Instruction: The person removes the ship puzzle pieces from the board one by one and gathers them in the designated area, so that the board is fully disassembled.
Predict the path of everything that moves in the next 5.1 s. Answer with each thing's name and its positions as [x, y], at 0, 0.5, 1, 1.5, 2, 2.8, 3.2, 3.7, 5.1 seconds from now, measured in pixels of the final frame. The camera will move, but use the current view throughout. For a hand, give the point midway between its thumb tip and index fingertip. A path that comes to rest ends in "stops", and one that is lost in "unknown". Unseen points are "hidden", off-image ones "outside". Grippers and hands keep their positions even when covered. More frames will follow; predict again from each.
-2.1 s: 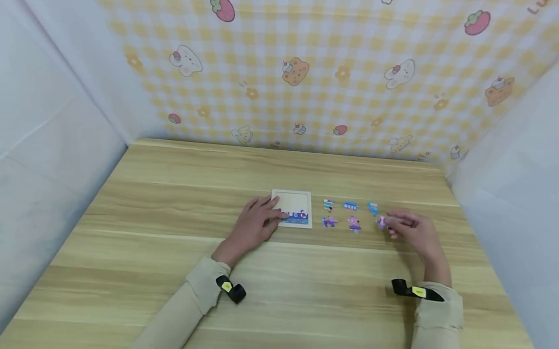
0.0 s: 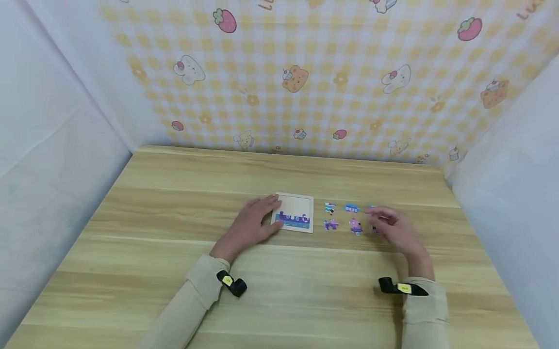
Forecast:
blue corner puzzle piece with ship tip: [281, 219] [277, 220] [275, 220] [277, 219] [277, 213] [333, 246] stops
right hand: [364, 217] [274, 216] [272, 219] [272, 220] [276, 212] [332, 246] [332, 247] [338, 230] [280, 223]

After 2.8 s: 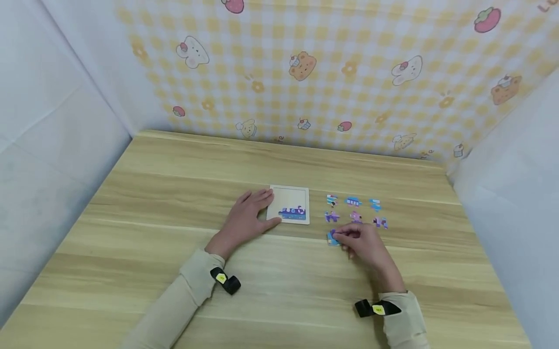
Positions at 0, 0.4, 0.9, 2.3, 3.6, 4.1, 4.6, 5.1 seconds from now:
blue ship hull puzzle piece: [288, 213] [288, 213] [288, 213] [288, 211] [358, 238] stops
right hand: [333, 237] [332, 238] [340, 222] [281, 213] [360, 239] stops

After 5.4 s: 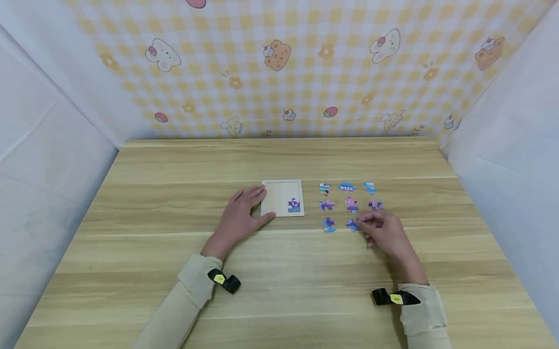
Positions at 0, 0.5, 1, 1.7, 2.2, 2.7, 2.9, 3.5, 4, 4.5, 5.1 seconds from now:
corner puzzle piece with life ring: [294, 206] [294, 206] [294, 206] [295, 205] [294, 205] [356, 205] [383, 221] stops
right hand: [357, 225] [354, 206] [298, 201] [290, 207] [289, 205] [354, 204] [383, 219] [384, 220] [383, 219] [383, 220] [389, 217]

